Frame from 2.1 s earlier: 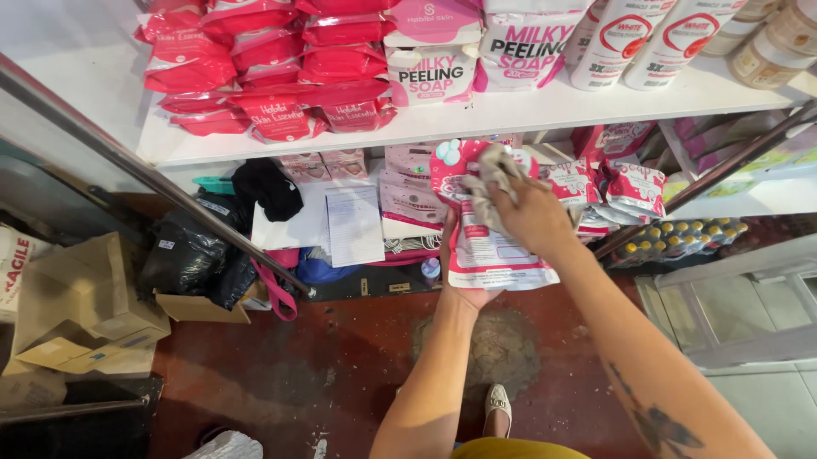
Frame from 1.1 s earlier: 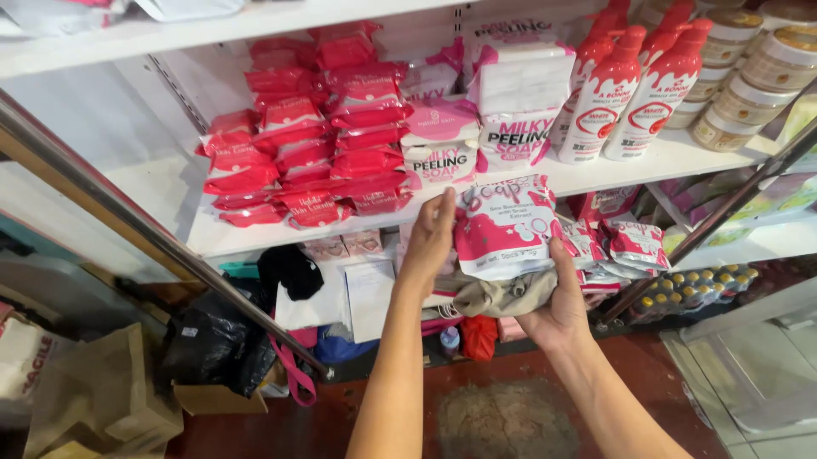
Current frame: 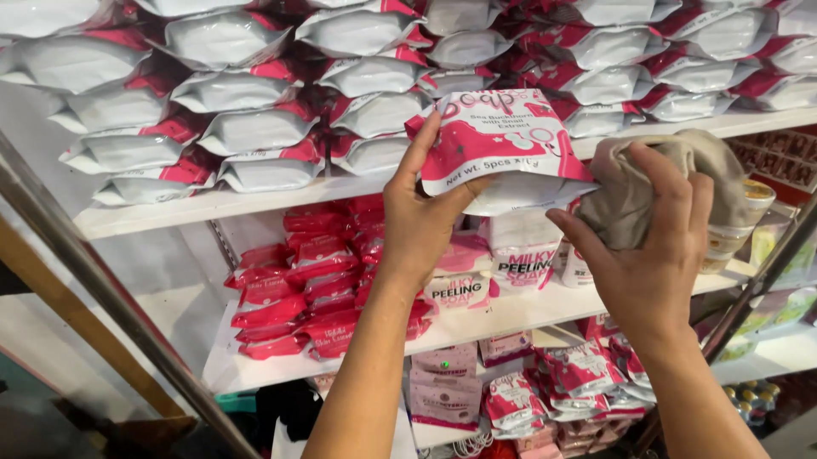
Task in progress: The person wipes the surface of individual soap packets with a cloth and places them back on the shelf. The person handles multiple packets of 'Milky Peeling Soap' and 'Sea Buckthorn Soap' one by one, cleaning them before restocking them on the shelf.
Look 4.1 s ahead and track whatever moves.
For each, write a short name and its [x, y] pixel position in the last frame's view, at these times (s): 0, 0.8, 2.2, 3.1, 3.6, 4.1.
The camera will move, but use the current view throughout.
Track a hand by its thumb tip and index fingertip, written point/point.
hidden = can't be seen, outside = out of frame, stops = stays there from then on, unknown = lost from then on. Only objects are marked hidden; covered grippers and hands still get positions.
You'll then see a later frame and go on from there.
beige cloth: [664, 185] [621, 39] outside outside [608, 43] [726, 286]
pink and white soap pouch: [498, 147] [504, 32] outside outside outside hidden
left hand: [489, 182]/[443, 111] [529, 48]/[477, 8] [476, 76]/[466, 25] [493, 54]/[485, 9] [489, 124]/[486, 64] [481, 297]/[482, 266]
right hand: [558, 219]/[639, 159] [549, 89]/[559, 23] [482, 20]/outside [508, 46]/outside [569, 73]/outside outside/[785, 240]

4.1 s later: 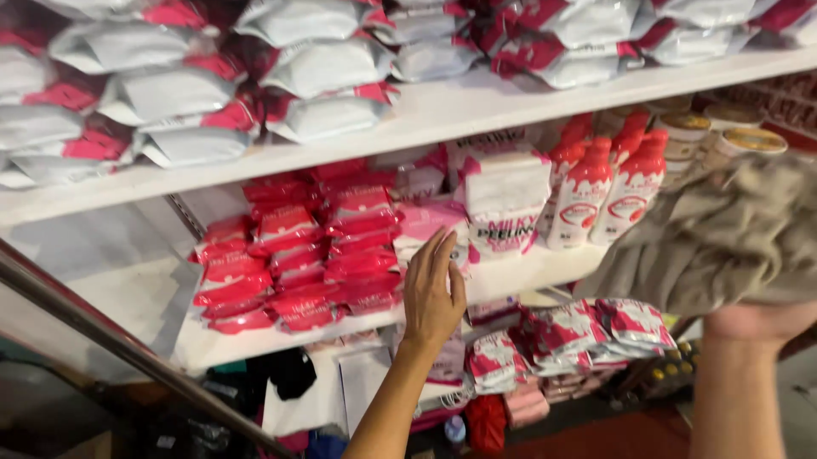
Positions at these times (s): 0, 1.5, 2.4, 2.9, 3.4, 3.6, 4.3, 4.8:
beige cloth: [715, 236] [660, 377] [637, 366] [617, 418] [608, 363] [538, 338] [529, 360] [513, 363]
pink and white soap pouch: [564, 329] [555, 318] [582, 331] [566, 367] [510, 382] [503, 397] [523, 404] [516, 407]
left hand: [450, 264]/[448, 231] [556, 327]/[556, 339] [577, 337]/[566, 346] [527, 335]/[527, 336] [458, 359]/[482, 367] [459, 355]/[492, 361] [468, 371]/[496, 375] [460, 365]/[490, 366]
right hand: outside/[784, 179] [688, 349]/[647, 349] [659, 335]/[626, 341] [606, 370]/[588, 377] [590, 335]/[583, 343] [532, 368]/[531, 324] [533, 348]/[528, 338] [514, 376]/[519, 354]

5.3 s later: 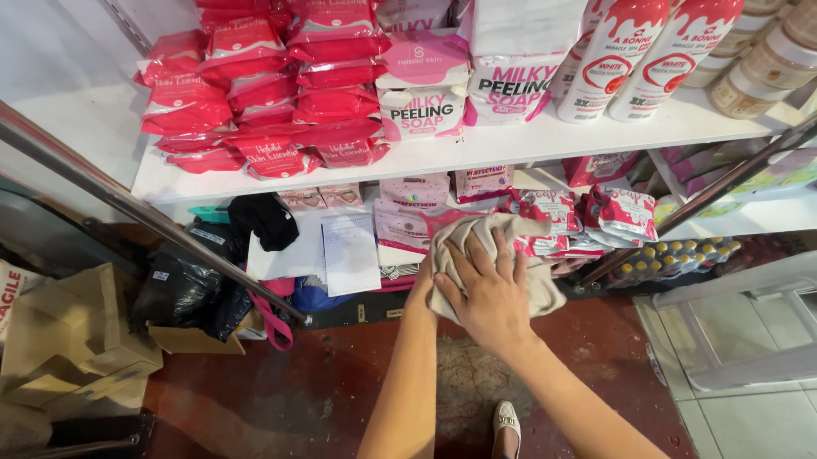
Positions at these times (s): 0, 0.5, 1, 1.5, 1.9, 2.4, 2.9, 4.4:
beige cloth: [492, 255] [535, 249] [529, 268] [472, 264] [483, 233] [474, 233] [479, 242] [481, 210]
pink and white soap pouch: [483, 255] [491, 257] [480, 256] [455, 243] [447, 250] [469, 246] [455, 251] [487, 85]
left hand: [439, 228]/[474, 229] [435, 220]/[466, 227] [462, 232]/[435, 226] [425, 239]/[469, 232] [420, 244]/[457, 226] [423, 243]/[470, 225] [404, 253]/[457, 231] [411, 64]/[367, 13]
right hand: [439, 279]/[452, 244] [539, 224]/[537, 214] [536, 245]/[515, 252] [482, 214]/[475, 204] [510, 190]/[506, 182] [446, 240]/[454, 209] [466, 293]/[471, 261] [567, 125]/[533, 114]

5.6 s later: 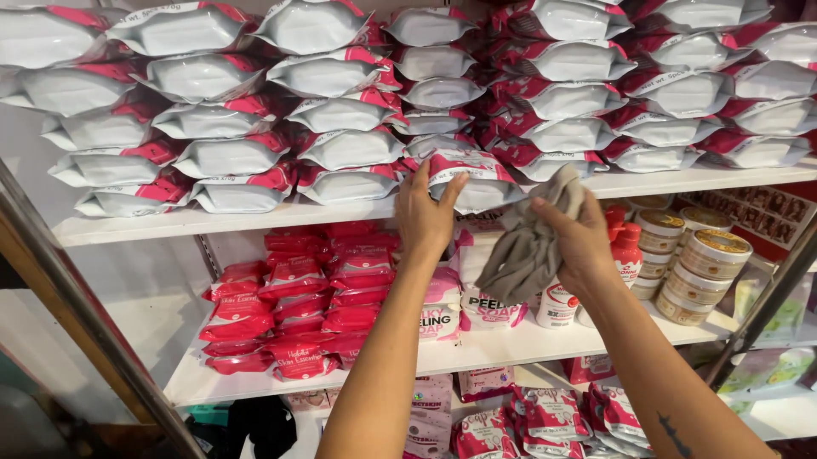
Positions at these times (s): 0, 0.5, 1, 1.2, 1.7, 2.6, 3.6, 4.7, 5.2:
beige cloth: [534, 245] [534, 177] [518, 174] [519, 174] [567, 214] [607, 452] [589, 423] [536, 436] [506, 422]
pink and white soap pouch: [466, 179] [464, 178] [456, 167] [454, 166] [478, 166] hidden hidden hidden hidden
pink and white soap pouch: [485, 433] [485, 433] [485, 433] [485, 433] [485, 433] [495, 421] [518, 421] [506, 435] outside
left hand: [467, 178]/[426, 158] [480, 195]/[443, 163] [465, 197]/[452, 166] [468, 195]/[449, 166] [485, 254]/[473, 222] [498, 445]/[478, 447] [520, 430]/[511, 431] [482, 415]/[516, 419] [456, 426]/[485, 431]
right hand: [537, 201]/[552, 184] [510, 218]/[510, 178] [487, 199]/[487, 168] [483, 201]/[482, 168] [582, 204]/[577, 184] [630, 417]/[603, 409] [607, 394]/[577, 392] outside/[507, 426] [495, 431]/[489, 408]

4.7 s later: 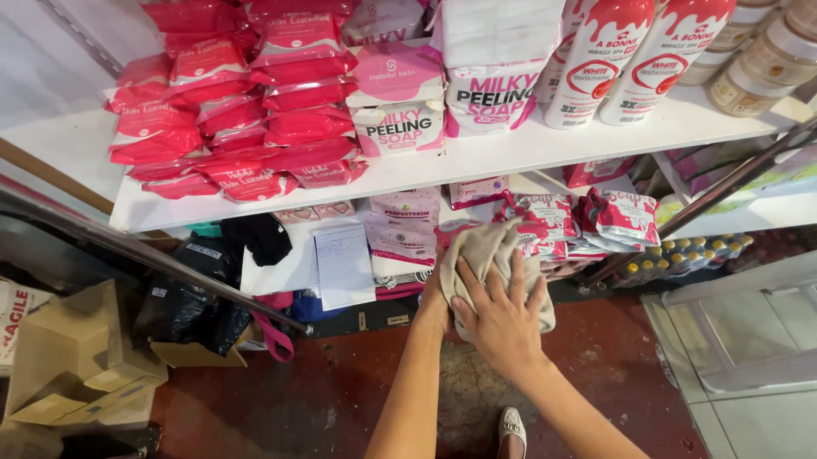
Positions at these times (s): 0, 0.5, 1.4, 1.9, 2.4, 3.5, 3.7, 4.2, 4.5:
beige cloth: [492, 268] [460, 254] [497, 235] [473, 321] [470, 274] [462, 220] [461, 220] [469, 289] [461, 277]
pink and white soap pouch: [466, 261] [472, 291] [470, 278] [475, 258] [455, 241] [470, 235] [435, 231] [460, 220] [465, 192]
left hand: [439, 244]/[479, 245] [412, 255]/[445, 256] [416, 247]/[428, 244] [455, 243]/[419, 228] [414, 260]/[430, 230] [418, 229]/[474, 216] [396, 223]/[445, 209] [403, 193]/[438, 204] [403, 162]/[390, 160]
right hand: [453, 303]/[461, 258] [446, 264]/[444, 239] [498, 223]/[505, 215] [533, 248]/[498, 247] [402, 305]/[409, 262] [426, 224]/[436, 193] [455, 234]/[463, 210] [460, 260]/[478, 234] [513, 211]/[491, 200]

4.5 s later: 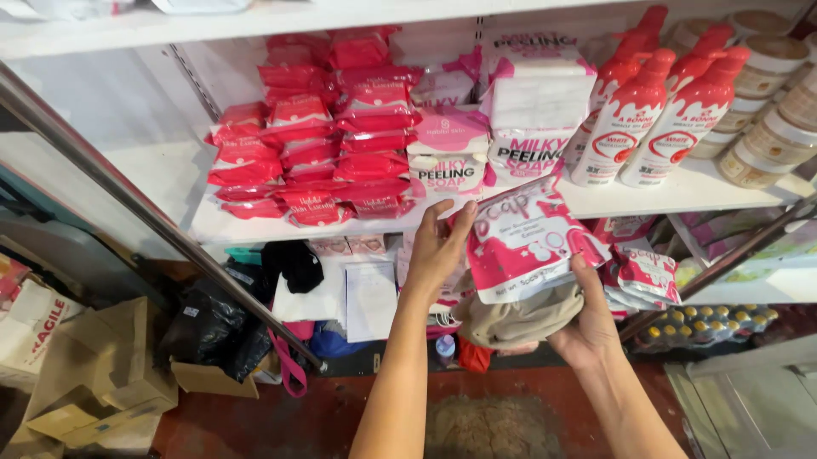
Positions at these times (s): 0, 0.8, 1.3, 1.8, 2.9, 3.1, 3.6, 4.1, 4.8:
beige cloth: [521, 319] [571, 149] outside outside outside [725, 44] [690, 283] [569, 338] [556, 341]
pink and white soap pouch: [523, 240] outside outside outside outside outside outside hidden hidden
left hand: [472, 209]/[453, 207] [540, 46]/outside outside outside outside outside [525, 227]/[512, 204] [490, 323]/[483, 320] [492, 308]/[482, 317]
right hand: [576, 259]/[549, 248] [607, 78]/[598, 54] [597, 1]/outside outside outside [730, 28]/[754, 13] [695, 243]/[685, 237] [586, 307]/[565, 308] [560, 324]/[557, 323]

